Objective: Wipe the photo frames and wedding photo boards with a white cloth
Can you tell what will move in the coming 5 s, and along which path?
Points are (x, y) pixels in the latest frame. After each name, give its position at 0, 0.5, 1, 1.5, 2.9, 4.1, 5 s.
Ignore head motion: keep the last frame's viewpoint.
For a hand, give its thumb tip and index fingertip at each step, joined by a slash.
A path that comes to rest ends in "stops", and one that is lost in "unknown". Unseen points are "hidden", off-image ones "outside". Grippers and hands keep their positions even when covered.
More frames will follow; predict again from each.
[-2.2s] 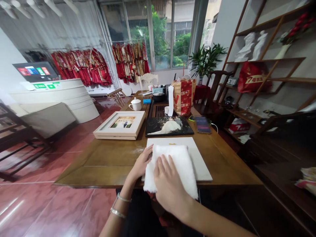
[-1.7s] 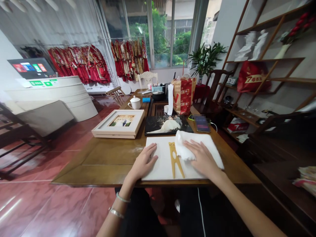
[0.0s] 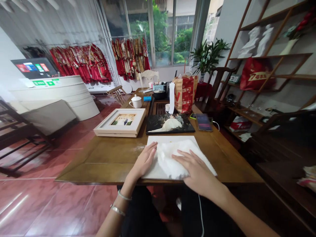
white cloth: (182, 159) (164, 137) (193, 142) (191, 159) (183, 165) (196, 160) (184, 159)
right hand: (189, 176)/(171, 158) (159, 141)/(156, 139) (192, 155)/(180, 142) (196, 176)/(178, 159) (184, 186)/(166, 165) (203, 178)/(185, 159) (192, 177)/(174, 156)

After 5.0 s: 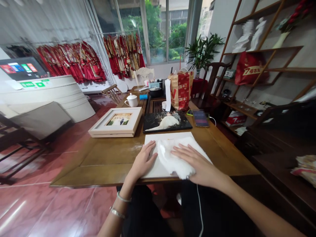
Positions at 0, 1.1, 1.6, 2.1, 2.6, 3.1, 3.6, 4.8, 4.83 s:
white cloth: (182, 156) (182, 136) (182, 174) (181, 141) (183, 170) (167, 135) (190, 136) (185, 139) (184, 141)
left hand: (155, 154)/(157, 144) (156, 153)/(157, 144) (154, 154)/(157, 144) (153, 150)/(157, 144) (152, 150)/(157, 144) (155, 155)/(157, 145) (155, 155)/(157, 144) (152, 148)/(157, 145) (152, 148)/(157, 145)
right hand: (190, 173)/(171, 153) (177, 147)/(169, 133) (195, 194)/(166, 176) (173, 153)/(165, 141) (187, 190)/(167, 169) (167, 142)/(160, 138) (187, 144)/(180, 134) (179, 152)/(171, 138) (177, 154)/(170, 140)

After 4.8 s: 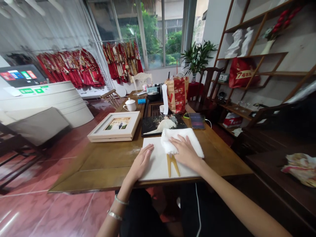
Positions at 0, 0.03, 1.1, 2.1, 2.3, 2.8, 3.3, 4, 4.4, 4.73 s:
white cloth: (182, 142) (181, 144) (184, 169) (181, 158) (182, 140) (182, 168) (178, 138) (182, 158) (172, 182) (187, 148)
right hand: (176, 154)/(169, 141) (174, 156)/(167, 142) (186, 186)/(167, 166) (185, 173)/(171, 156) (181, 152)/(172, 140) (191, 185)/(171, 167) (177, 149)/(168, 139) (168, 168)/(166, 155) (167, 206)/(153, 183) (188, 162)/(177, 147)

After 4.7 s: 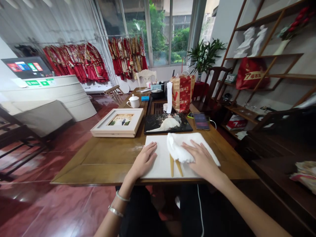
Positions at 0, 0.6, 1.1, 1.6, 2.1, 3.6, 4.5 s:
white cloth: (191, 148) (184, 172) (164, 137) (192, 140) (185, 157) (182, 180) (185, 168)
right hand: (192, 163)/(180, 146) (189, 191)/(169, 169) (165, 146)/(158, 137) (193, 153)/(183, 139) (189, 175)/(175, 159) (195, 201)/(167, 181) (193, 189)/(170, 167)

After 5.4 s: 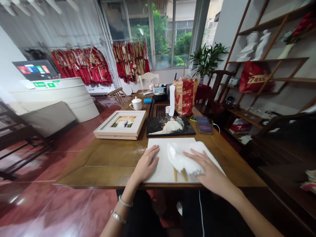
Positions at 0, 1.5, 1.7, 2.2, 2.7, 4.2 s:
white cloth: (193, 159) (190, 172) (189, 153) (185, 165) (181, 178) (167, 140)
right hand: (199, 174)/(183, 154) (197, 192)/(175, 168) (194, 165)/(182, 149) (171, 176)/(166, 160) (185, 199)/(167, 176) (167, 146)/(160, 139)

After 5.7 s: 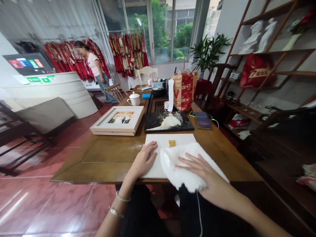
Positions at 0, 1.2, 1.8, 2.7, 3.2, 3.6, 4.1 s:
white cloth: (191, 165) (185, 139) (189, 143) (178, 150) (179, 175) (180, 139) (175, 137)
right hand: (203, 188)/(176, 166) (180, 151)/(171, 138) (192, 157)/(178, 142) (165, 161)/(162, 148) (188, 197)/(168, 173) (178, 151)/(168, 139) (176, 146)/(166, 137)

